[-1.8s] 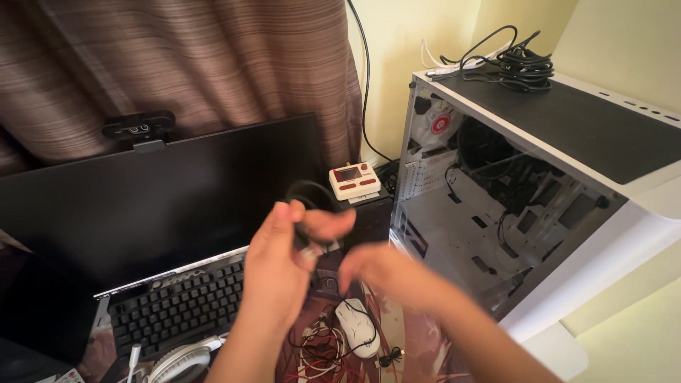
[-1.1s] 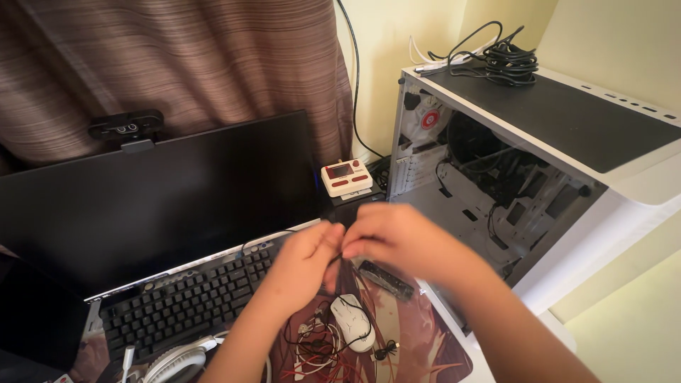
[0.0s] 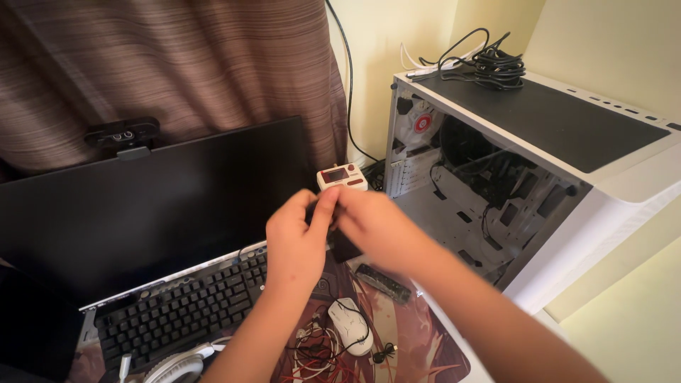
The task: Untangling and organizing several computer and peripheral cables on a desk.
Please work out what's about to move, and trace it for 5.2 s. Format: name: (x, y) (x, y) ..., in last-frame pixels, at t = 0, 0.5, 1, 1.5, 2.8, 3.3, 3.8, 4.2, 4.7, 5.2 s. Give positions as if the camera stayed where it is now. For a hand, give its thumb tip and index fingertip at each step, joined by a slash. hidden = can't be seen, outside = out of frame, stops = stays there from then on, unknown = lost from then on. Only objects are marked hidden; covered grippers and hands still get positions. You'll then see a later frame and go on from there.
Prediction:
black USB cable: (331, 221) (450, 87) (482, 72) (479, 84) hidden hidden hidden hidden hidden hidden
black earphones with clear earbuds: (336, 329) (336, 329) (336, 329) (336, 329) (336, 329) (329, 344) (318, 311) (301, 252) (349, 238) (376, 231)
left hand: (329, 189)/(324, 213) (441, 58)/(424, 67) (478, 56)/(483, 45) (463, 83)/(465, 79) (377, 135)/(371, 136) (323, 356)/(320, 342) (320, 332)/(305, 308) (344, 299)/(313, 267) (334, 312)/(333, 303) (343, 323)/(347, 331)
right hand: (337, 214)/(331, 204) (451, 73)/(443, 79) (484, 76)/(501, 85) (495, 71)/(503, 75) (410, 124)/(405, 111) (344, 338)/(334, 331) (321, 283)/(323, 292) (321, 206)/(308, 219) unknown

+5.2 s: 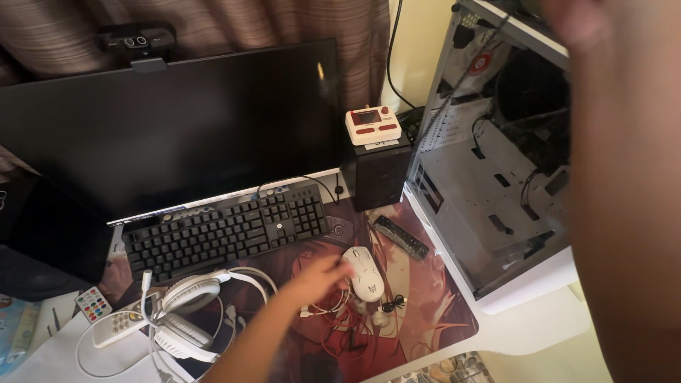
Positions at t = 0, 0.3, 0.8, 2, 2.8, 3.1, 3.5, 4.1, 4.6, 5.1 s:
black earphones with clear earbuds: (398, 176) (410, 175) (360, 213) (416, 111) (405, 155) (393, 178) (353, 169) (358, 146) (363, 155) (373, 146)
left hand: (349, 267)/(353, 274) (324, 221)/(319, 242) (365, 196)/(355, 214) (296, 247)/(305, 257) (297, 199)/(295, 225) (253, 187)/(260, 204) (333, 154)/(349, 165) (364, 125)/(363, 163) (369, 129)/(365, 155) (352, 155)/(354, 164)

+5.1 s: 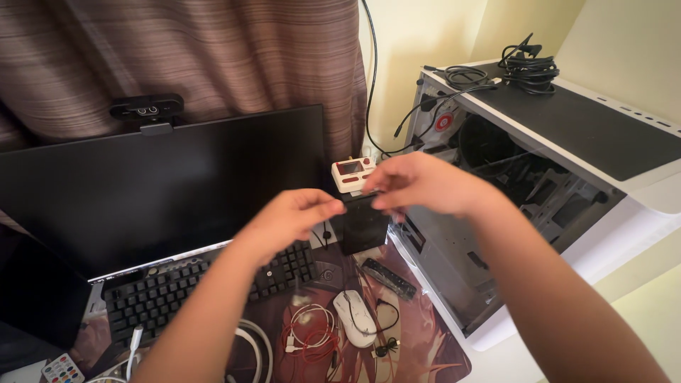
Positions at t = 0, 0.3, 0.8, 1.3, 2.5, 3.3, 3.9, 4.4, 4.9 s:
black USB cable: (464, 78) (464, 78) (464, 78) (464, 78) (464, 78) (464, 78) (464, 78) (464, 78) (485, 59)
black earphones with clear earbuds: (360, 202) (385, 185) (364, 176) (390, 173) (380, 191) (635, 39) (639, 75) (606, 85) (606, 85)
left hand: (337, 205)/(339, 212) (280, 229)/(277, 244) (358, 206)/(366, 210) (321, 191)/(320, 213) (309, 184)/(307, 168) (528, 99)/(534, 83) (560, 116)/(554, 115) (562, 88)/(536, 77) (476, 69)/(469, 65)
right hand: (376, 198)/(365, 192) (423, 174)/(404, 161) (377, 109)/(364, 91) (456, 140)/(448, 118) (361, 149)/(371, 174) (591, 48)/(573, 72) (614, 103)/(599, 95) (582, 75)/(577, 74) (536, 32)/(524, 30)

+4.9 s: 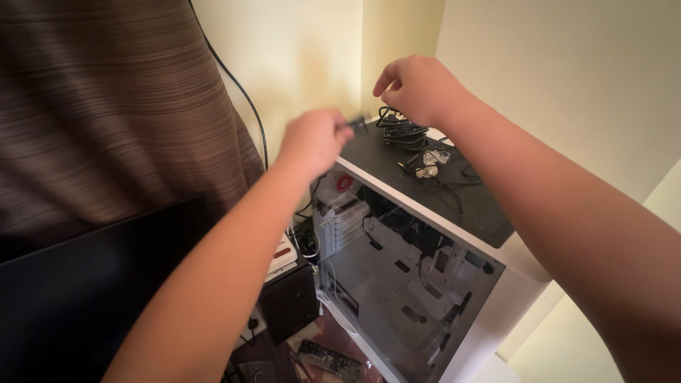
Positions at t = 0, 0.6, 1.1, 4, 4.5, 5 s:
black USB cable: (346, 130) (224, 45) (183, 129) hidden (339, 141) (276, 293)
white USB extension cable: hidden hidden hidden hidden (273, 175) (329, 176)
left hand: (346, 135)/(341, 131) (208, 8)/(210, 17) (177, 98)/(184, 111) (343, 335)/(336, 323) (249, 112)/(270, 123) outside
right hand: (390, 95)/(381, 93) (323, 125)/(318, 100) (251, 187)/(246, 204) unknown

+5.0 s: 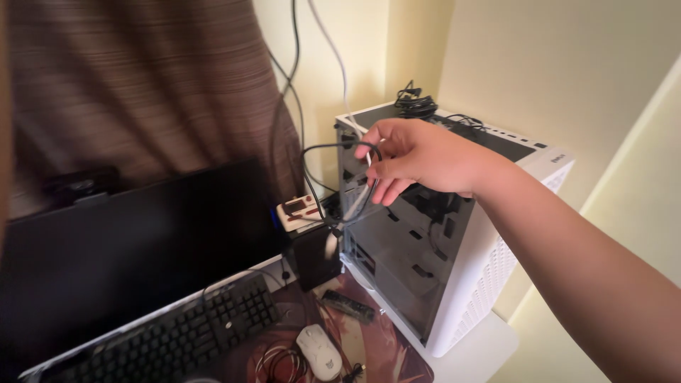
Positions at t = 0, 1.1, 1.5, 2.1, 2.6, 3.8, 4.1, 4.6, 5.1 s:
black USB cable: (319, 170) outside outside (159, 300) (171, 269) (143, 196) (136, 170) (131, 171) (249, 176)
white USB extension cable: (351, 122) outside outside outside (230, 377) (156, 211) (213, 208) (182, 175) (274, 212)
left hand: outside/(226, 0) outside (111, 367)/(137, 362) (167, 308)/(159, 309) (156, 255)/(162, 246) (105, 181)/(110, 215) (157, 144)/(144, 166) (25, 188)/(21, 219) (206, 156)/(207, 180)
right hand: (375, 169)/(362, 158) outside outside (214, 290)/(211, 283) (194, 269)/(178, 283) (315, 257)/(313, 237) (167, 175)/(156, 136) (290, 144)/(286, 154) (272, 200)/(248, 199)

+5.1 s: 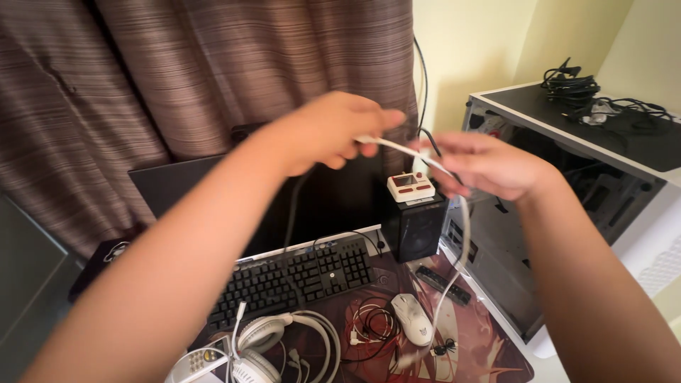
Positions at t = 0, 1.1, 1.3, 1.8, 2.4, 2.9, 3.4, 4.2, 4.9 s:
black USB cable: (424, 136) (376, 215) (461, 284) (440, 286) (357, 249) (371, 230) (411, 214) (360, 217) (383, 200)
white USB extension cable: (442, 172) (504, 293) (483, 313) (463, 294) (394, 266) (409, 219) (405, 208) (357, 211) (358, 210)
left hand: (398, 113)/(385, 136) (222, 180)/(232, 174) (328, 205)/(338, 203) (370, 262)/(373, 259) (364, 251)/(365, 254) (296, 235)/(302, 242) (366, 210)/(371, 182) (314, 156)/(331, 170) (337, 149)/(353, 173)
right hand: (441, 161)/(408, 159) (449, 217)/(443, 217) (412, 244)/(408, 245) (424, 261)/(421, 264) (365, 264)/(349, 254) (429, 229)/(432, 244) (411, 214)/(410, 225) (356, 244)/(368, 259) (395, 202)/(387, 208)

